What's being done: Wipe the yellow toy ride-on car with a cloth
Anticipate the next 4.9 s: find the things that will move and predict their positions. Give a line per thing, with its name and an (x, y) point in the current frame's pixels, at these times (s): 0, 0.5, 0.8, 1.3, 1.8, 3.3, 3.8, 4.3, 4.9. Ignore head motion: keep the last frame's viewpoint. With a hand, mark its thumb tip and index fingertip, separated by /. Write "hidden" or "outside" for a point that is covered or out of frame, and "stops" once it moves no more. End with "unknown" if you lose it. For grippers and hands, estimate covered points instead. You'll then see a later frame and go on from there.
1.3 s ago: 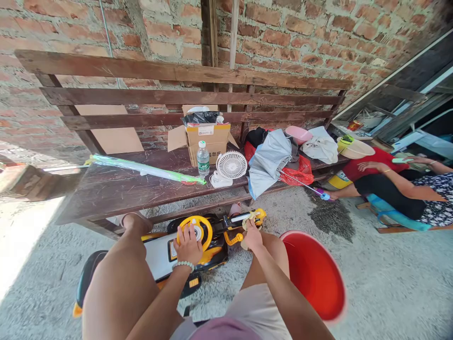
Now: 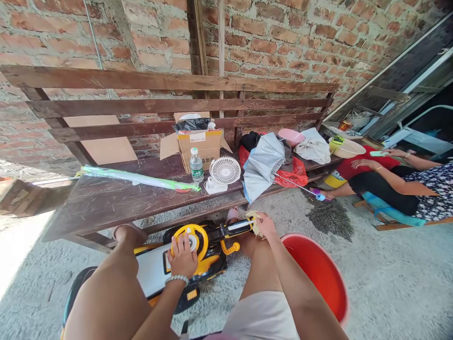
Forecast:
yellowish-beige cloth: (255, 224) (268, 228) (259, 229) (244, 231) (250, 225) (244, 231) (222, 223) (241, 224) (248, 223)
right hand: (257, 219)/(254, 213) (272, 214)/(271, 217) unknown

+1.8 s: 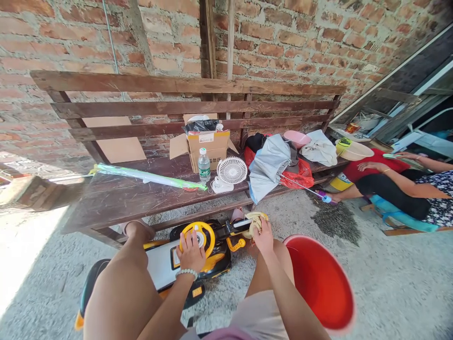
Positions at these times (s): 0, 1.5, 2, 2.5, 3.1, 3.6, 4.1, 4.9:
yellowish-beige cloth: (256, 224) (249, 230) (228, 222) (247, 223) (254, 222) (247, 224) (250, 235) (256, 228)
right hand: (255, 225)/(258, 214) (251, 220)/(248, 219) (233, 221)/(229, 218) (245, 219)/(243, 215) (258, 227)/(251, 220) (252, 228)/(249, 220) (250, 242)/(243, 228) (258, 217)/(255, 210)

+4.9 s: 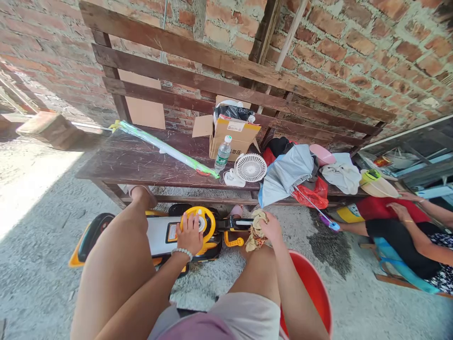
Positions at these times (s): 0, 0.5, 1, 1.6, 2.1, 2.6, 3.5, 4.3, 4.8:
yellowish-beige cloth: (256, 231) (254, 237) (263, 239) (272, 231) (251, 234) (244, 234) (262, 230) (248, 222) (239, 212)
right hand: (261, 221)/(260, 213) (247, 232)/(246, 229) (258, 232)/(257, 228) (280, 223)/(279, 216) (246, 238)/(253, 223) (241, 242)/(243, 222) (264, 229)/(258, 221) (253, 218)/(251, 211) (243, 206)/(243, 197)

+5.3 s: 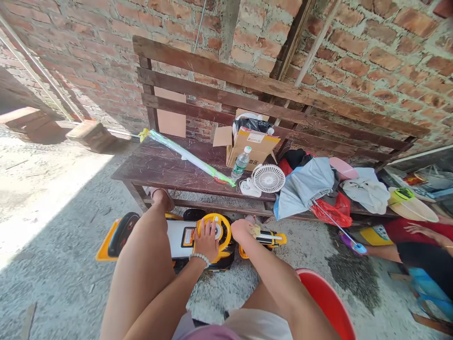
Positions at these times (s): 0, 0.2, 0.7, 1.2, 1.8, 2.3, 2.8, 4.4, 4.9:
yellowish-beige cloth: (254, 230) (253, 226) (238, 240) (238, 233) (251, 214) (270, 231) (254, 227) (250, 225) (244, 225)
right hand: (233, 236)/(234, 231) (233, 230)/(231, 226) (237, 236)/(232, 224) (241, 232)/(233, 225) (252, 217)/(251, 204) (273, 236)/(270, 229) (254, 229)/(250, 225) (252, 228)/(252, 228) unknown

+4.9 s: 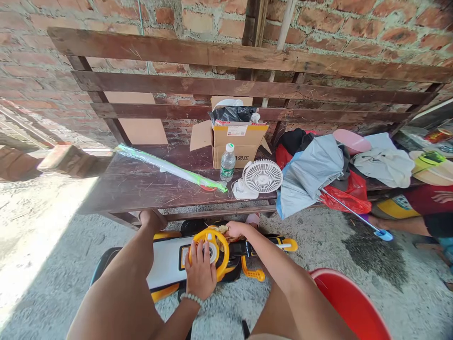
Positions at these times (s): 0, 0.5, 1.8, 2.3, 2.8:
yellowish-beige cloth: (245, 232) (238, 233) hidden hidden (232, 269)

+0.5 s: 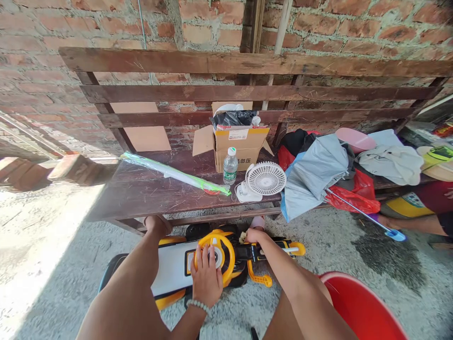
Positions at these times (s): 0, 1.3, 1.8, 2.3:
yellowish-beige cloth: (243, 237) hidden hidden (238, 275)

